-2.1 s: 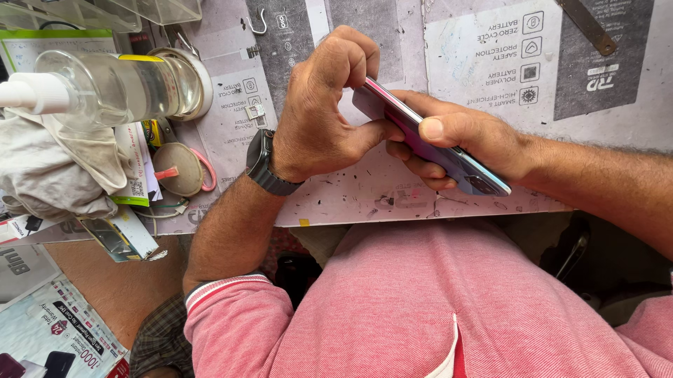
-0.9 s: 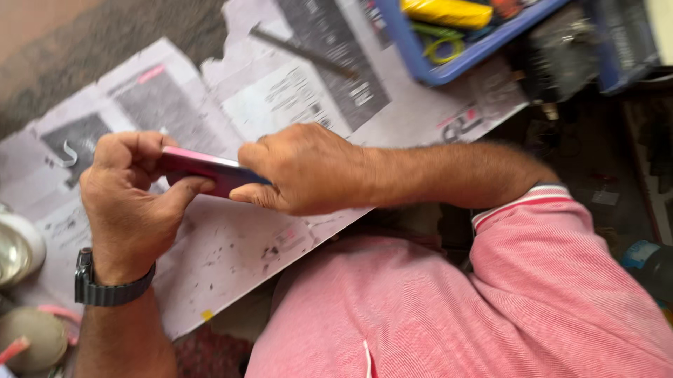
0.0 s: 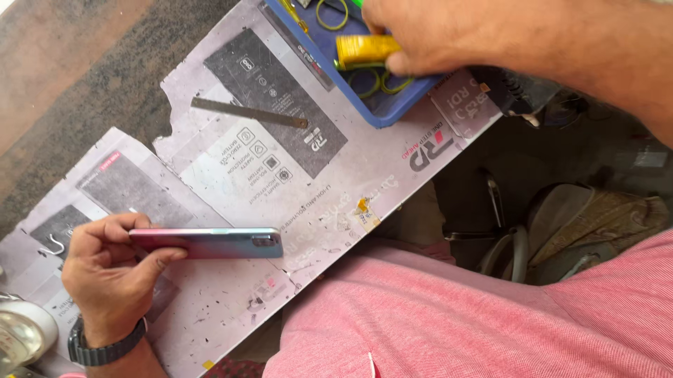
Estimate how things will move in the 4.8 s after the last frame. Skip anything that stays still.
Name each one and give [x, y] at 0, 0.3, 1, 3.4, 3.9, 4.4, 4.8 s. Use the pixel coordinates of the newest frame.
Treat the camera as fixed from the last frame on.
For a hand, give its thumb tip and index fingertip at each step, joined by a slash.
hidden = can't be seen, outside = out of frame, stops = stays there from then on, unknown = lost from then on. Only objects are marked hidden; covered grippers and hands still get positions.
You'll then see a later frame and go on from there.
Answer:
pink and blue Oppo smartphone: [206, 244] [204, 244] [207, 241] [200, 231] [204, 234] [207, 235] [213, 235]
yellow tape-wrapped tool: [385, 61] [399, 67] stops
green pen with white tip: outside outside outside [373, 22] stops
left hand: [174, 251]/[128, 240] [171, 251]/[121, 237] [175, 248]/[126, 229] [169, 240]/[121, 226] [170, 238]/[123, 220] [175, 244]/[127, 224] [183, 244]/[133, 222]

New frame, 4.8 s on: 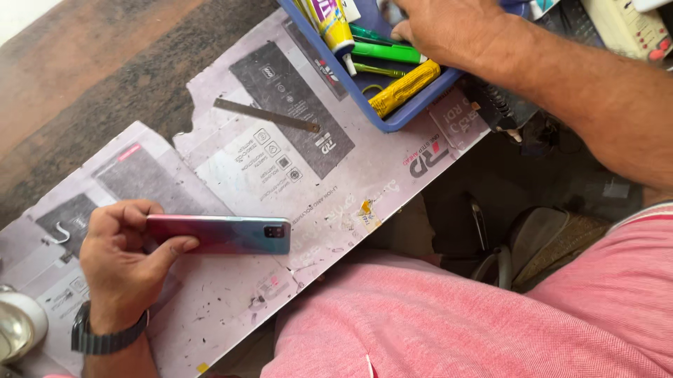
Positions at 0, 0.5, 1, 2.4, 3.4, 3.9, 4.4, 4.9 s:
pink and blue Oppo smartphone: [219, 234] [227, 236] [236, 244] [233, 249] [236, 249] [228, 249] [234, 247] [237, 251]
thin metal pry tool with blue-black handle: hidden hidden [321, 133] [209, 188] [200, 197] stops
left hand: [190, 241]/[144, 215] [199, 241]/[154, 224] [209, 253]/[163, 245] [220, 252]/[179, 255] [222, 251]/[185, 251] [217, 253]/[160, 251] [224, 247]/[168, 250] [226, 249]/[171, 247]
right hand: [390, 37]/[392, 14] [397, 21]/[403, 25] [260, 116]/[267, 119] [197, 222]/[196, 215] [192, 233]/[187, 223] [187, 234]/[189, 224] [194, 232]/[195, 226] [193, 240]/[196, 226]

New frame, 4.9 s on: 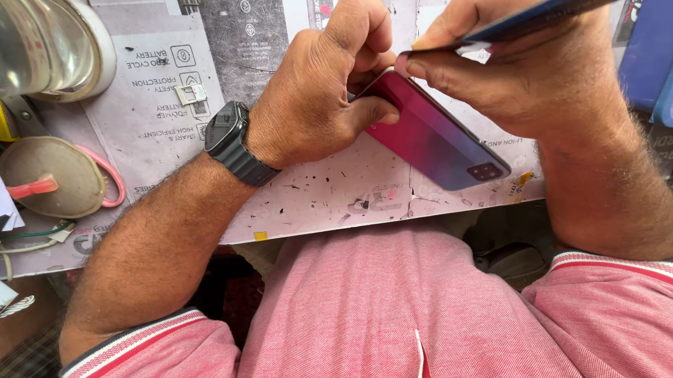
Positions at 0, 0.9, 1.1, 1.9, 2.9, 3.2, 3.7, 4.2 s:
pink and blue Oppo smartphone: [429, 131] [431, 128] [433, 125] [435, 123] [422, 79] [407, 72] [394, 87] [394, 98]
thin metal pry tool with blue-black handle: [503, 27] [517, 43] [518, 46] [523, 58] [579, 36] [570, 42] [556, 51] [549, 64]
left hand: [398, 107]/[379, 41] [402, 104]/[379, 44] [398, 100]/[380, 41] [398, 98]/[393, 40] [395, 47]/outside [388, 51]/outside outside/[281, 9] outside/[272, 20]
right hand: [406, 64]/[433, 54] [424, 73]/[443, 72] [431, 80]/[448, 74] [446, 94]/[466, 73] [476, 51]/[487, 38] [473, 47]/[503, 37] [461, 59]/[486, 48] [455, 76]/[481, 61]

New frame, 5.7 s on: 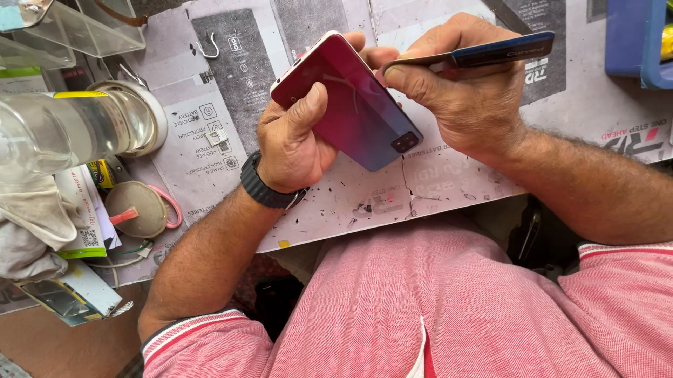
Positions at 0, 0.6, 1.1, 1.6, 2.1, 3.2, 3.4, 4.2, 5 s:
pink and blue Oppo smartphone: [347, 103] [353, 124] [356, 144] [356, 144] [354, 146] [359, 139] [360, 143] [350, 137] [352, 142]
thin metal pry tool with blue-black handle: [468, 56] [474, 35] [503, 56] [498, 49] [495, 51] [452, 29] [454, 28] [431, 37] [425, 40]
left hand: [321, 88]/[354, 44] [350, 112]/[377, 79] [362, 133]/[392, 109] [364, 133]/[391, 114] [365, 132]/[392, 115] [303, 84]/[398, 89] [309, 93]/[399, 96] [313, 69]/[392, 107] [327, 77]/[405, 102]
right hand: [394, 75]/[412, 65] [395, 63]/[413, 57] [407, 93]/[434, 78] [412, 91]/[426, 77] [404, 95]/[423, 79] [415, 79]/[420, 49] [416, 77]/[420, 49] [398, 74]/[403, 56] [377, 79]/[386, 67]

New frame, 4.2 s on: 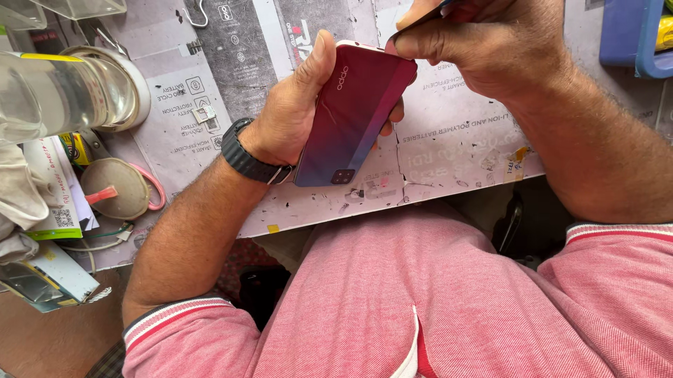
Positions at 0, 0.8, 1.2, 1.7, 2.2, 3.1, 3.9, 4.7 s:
pink and blue Oppo smartphone: [350, 116] [352, 120] [352, 121] [350, 121] [353, 122] [349, 119] [338, 113] [327, 77]
thin metal pry tool with blue-black handle: [440, 11] [435, 11] [429, 11] [463, 3] [504, 9] outside [469, 2] [392, 23]
left hand: [315, 36]/[394, 86] [330, 45]/[408, 81] [336, 47]/[403, 90] [354, 79]/[400, 103] [357, 85]/[402, 107] [340, 71]/[401, 94] [314, 60]/[383, 76] [252, 7]/[335, 7]
right hand: [402, 50]/[409, 31] [381, 52]/[392, 39] [384, 56]/[393, 39] [416, 61]/[421, 33] [423, 56]/[437, 30] [404, 39]/[420, 24] [414, 60]/[426, 37] [411, 34]/[403, 22]

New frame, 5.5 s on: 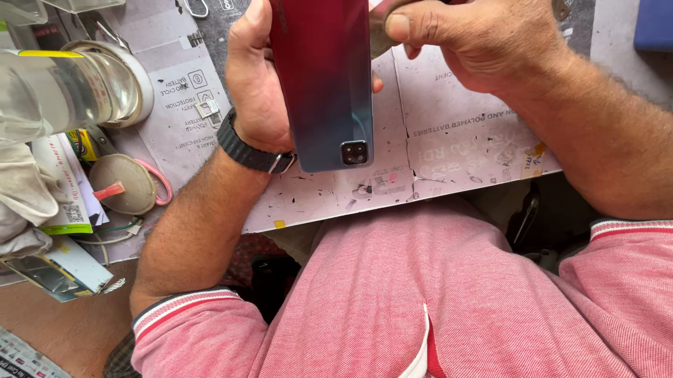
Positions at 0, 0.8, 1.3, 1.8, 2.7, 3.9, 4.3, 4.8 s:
pink and blue Oppo smartphone: [324, 79] [341, 92] [359, 113] [351, 129] [342, 129] [349, 126] [361, 121] [349, 104]
thin metal pry tool with blue-black handle: [387, 16] outside outside outside [491, 12] [504, 100] [504, 102] [480, 10]
left hand: [247, 6]/[324, 3] [291, 27]/[374, 41] [340, 75]/[403, 80] [352, 103]/[405, 93] [360, 111]/[402, 69] [371, 145]/[405, 73] [368, 147]/[397, 72] [303, 91]/[371, 51]
right hand: [400, 27]/[389, 9] [411, 16]/outside [415, 18]/[419, 5] [417, 65]/[429, 34] [415, 72]/[425, 38] [469, 118]/[442, 83] [491, 107]/[436, 93] [407, 73]/[417, 44]

